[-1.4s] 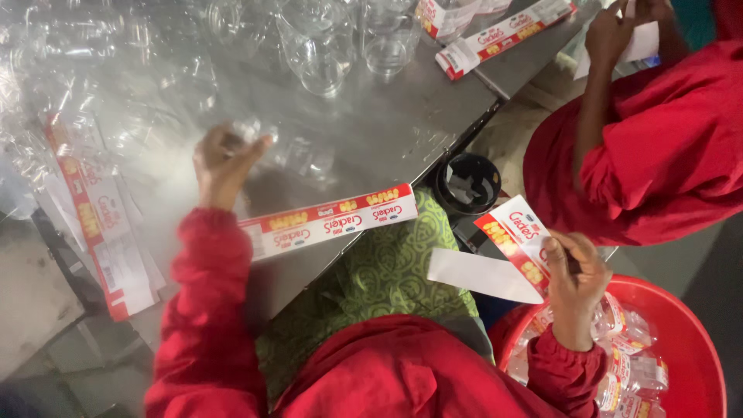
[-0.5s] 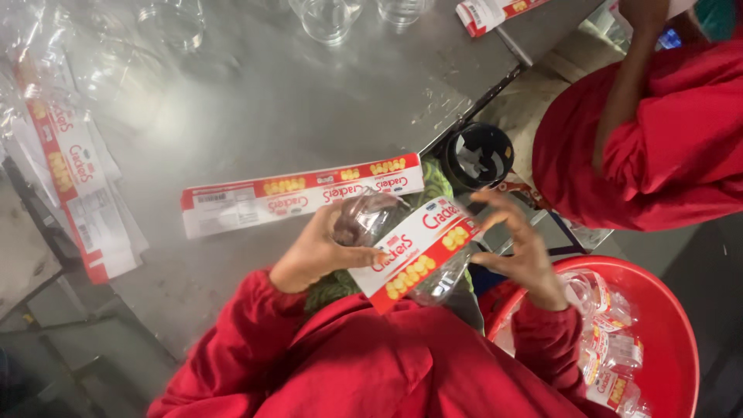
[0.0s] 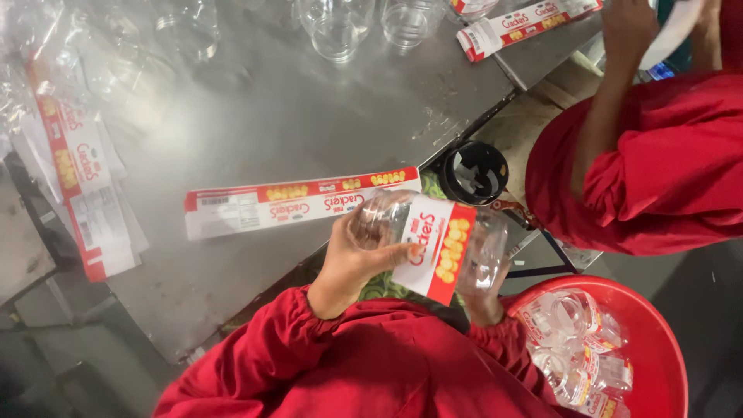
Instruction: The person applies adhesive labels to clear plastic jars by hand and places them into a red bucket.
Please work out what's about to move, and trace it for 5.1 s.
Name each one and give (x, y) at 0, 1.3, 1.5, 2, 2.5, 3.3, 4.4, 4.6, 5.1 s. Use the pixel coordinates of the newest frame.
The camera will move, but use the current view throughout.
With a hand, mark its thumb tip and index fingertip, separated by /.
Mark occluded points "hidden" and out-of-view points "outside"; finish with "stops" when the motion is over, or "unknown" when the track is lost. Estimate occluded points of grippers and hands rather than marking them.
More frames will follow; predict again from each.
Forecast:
red and white Crackers label: (302, 201) (298, 201) (301, 199) (308, 196) (364, 204) (399, 235) (381, 259) (382, 254) (383, 241)
left hand: (412, 252)/(404, 204) (375, 214)/(365, 187) (357, 212)/(362, 191) (371, 210)/(363, 205) (398, 259)/(399, 254) (358, 210)/(348, 195) (382, 251)/(387, 246) (378, 259)/(376, 254) (374, 234)/(374, 225)
right hand: (456, 247)/(472, 233) (577, 294)/(591, 265) (526, 285)/(532, 256) (422, 208)/(423, 200) (407, 259)/(408, 244) (408, 251)/(407, 261) (391, 254)/(393, 241) (387, 262)/(386, 250) (455, 201)/(450, 189)

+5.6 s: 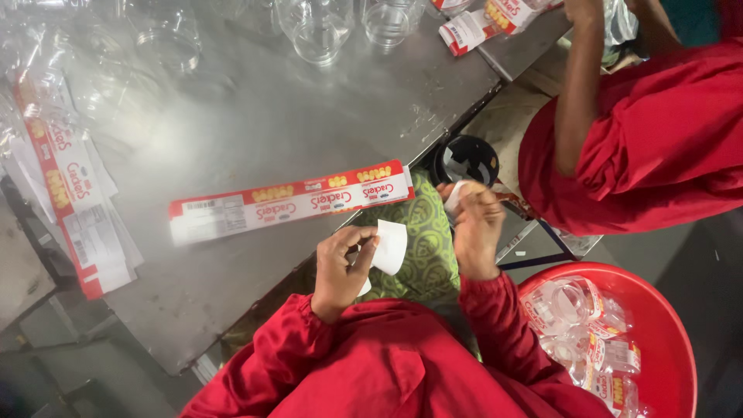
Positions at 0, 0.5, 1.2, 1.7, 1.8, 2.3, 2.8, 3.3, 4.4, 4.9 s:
red and white Crackers label: (387, 247) (354, 233) (422, 239) (416, 242) (412, 244) (404, 249) (396, 237) (391, 234) (520, 251) (418, 286)
clear plastic jar: hidden hidden hidden hidden hidden outside (208, 29) (249, 44) (361, 182) (388, 266)
left hand: (376, 240)/(377, 232) (329, 222)/(331, 215) (160, 133)/(133, 112) (10, 19)/outside (10, 18)/outside (27, 15)/outside (231, 42)/(185, 9) (216, 30)/outside (360, 183)/(330, 115) (383, 275)/(395, 238)
right hand: (466, 192)/(458, 194) (428, 227)/(438, 206) (438, 233)/(433, 238) (423, 233)/(421, 226) (421, 235)/(419, 227) (413, 231)/(411, 226) (408, 231)/(406, 226) (407, 230)/(403, 229) (562, 228)/(557, 228) (433, 253)/(434, 246)

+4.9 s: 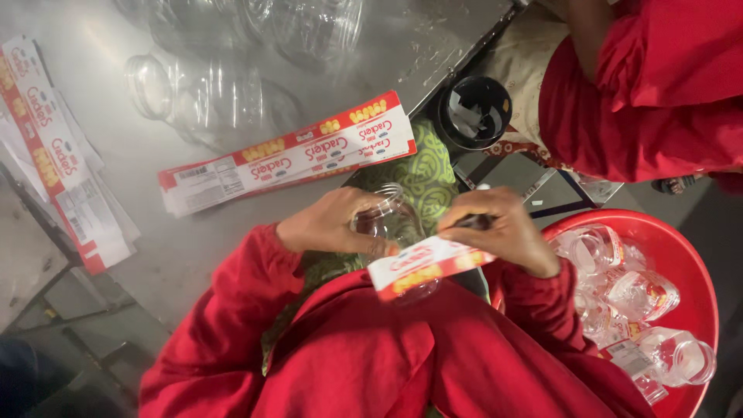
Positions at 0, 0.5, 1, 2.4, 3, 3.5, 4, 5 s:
red and white Crackers label: (430, 262) (428, 242) (433, 204) (621, 267) (633, 303) stops
clear plastic jar: (398, 242) (431, 232) (428, 200) (634, 271) (631, 299) stops
red and white Crackers label: (288, 157) (288, 157) (288, 157) (324, 138) (294, 164) (261, 180) (326, 164) (377, 225)
left hand: (390, 259)/(403, 217) (397, 243)/(408, 182) (403, 204)/(385, 162) (338, 160)/(313, 110) (356, 167)/(351, 127) (342, 168)/(323, 173) (322, 178)/(322, 150) (375, 256)/(373, 251)
right hand: (444, 232)/(446, 225) (451, 243)/(460, 228) (461, 227)/(466, 206) (645, 268)/(683, 248) (524, 180)/(529, 171) (406, 160)/(410, 134) (455, 139)/(453, 136) (400, 244)/(398, 245)

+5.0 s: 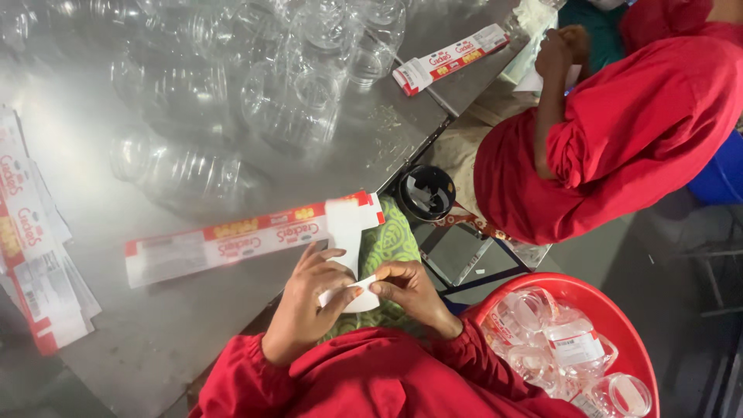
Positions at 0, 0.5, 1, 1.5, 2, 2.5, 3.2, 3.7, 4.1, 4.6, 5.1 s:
red and white Crackers label: (352, 267) (371, 289) (376, 278) (391, 299) (400, 267) (357, 280) (323, 308) (354, 265) (361, 290) (347, 290) (349, 295)
left hand: (353, 293)/(351, 288) (368, 309)/(370, 305) (375, 301)/(370, 301) (372, 282)/(372, 280) (365, 276)/(357, 252) (293, 278)/(285, 275) (284, 305)/(286, 276) (317, 278)/(309, 266) (356, 302)/(350, 300) (345, 292)/(349, 284) (347, 289)/(348, 284)
right hand: (372, 287)/(370, 288) (381, 296)/(382, 293) (380, 299)/(383, 291) (442, 256)/(436, 266) (410, 269)/(405, 272) (440, 288)/(440, 286) (383, 306)/(383, 302) (401, 284)/(403, 279) (385, 291)/(387, 288) (357, 291)/(355, 276) (367, 283)/(363, 272)

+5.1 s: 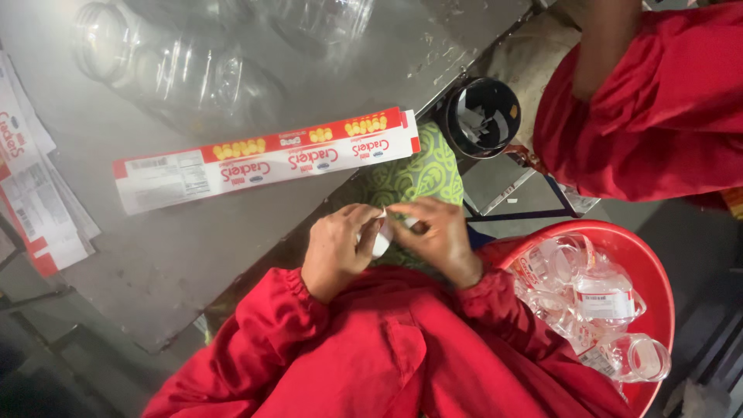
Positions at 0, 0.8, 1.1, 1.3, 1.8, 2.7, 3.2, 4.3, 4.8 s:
red and white Crackers label: (380, 238) (378, 225) (345, 212) (386, 201) (503, 186) (410, 281) (426, 259) (427, 205) hidden
clear plastic jar: (172, 67) (172, 67) (172, 67) (172, 67) (163, 66) (362, 251) (400, 243) (388, 215) hidden
left hand: (375, 224)/(376, 219) (372, 217)/(368, 208) (337, 199)/(339, 192) (363, 188)/(363, 177) (74, 56)/(96, 56) (369, 273)/(391, 223) (379, 279)/(397, 204) (411, 250)/(382, 177) (215, 109)/(179, 85)
right hand: (398, 219)/(395, 206) (509, 108)/(502, 121) (483, 156)/(485, 139) (379, 251)/(380, 231) (549, 193)/(534, 201) (419, 259)/(427, 251) (467, 216)/(465, 219) (428, 246)/(450, 221) (419, 201)/(418, 180)

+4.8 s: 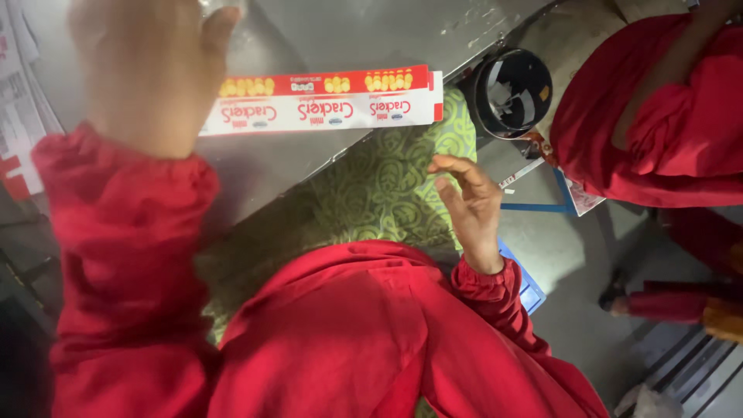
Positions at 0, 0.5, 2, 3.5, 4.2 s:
red and white Crackers label: (273, 102) (261, 98) (401, 132) (391, 207) (383, 173)
left hand: (237, 33)/outside (356, 135)/(360, 116) (380, 192)/(378, 191) (381, 203)/(383, 159) (370, 171)/(378, 161)
right hand: (438, 180)/(440, 158) (443, 173)/(443, 155) (395, 193)/(396, 178) (422, 207)/(425, 201) (523, 129)/(498, 140)

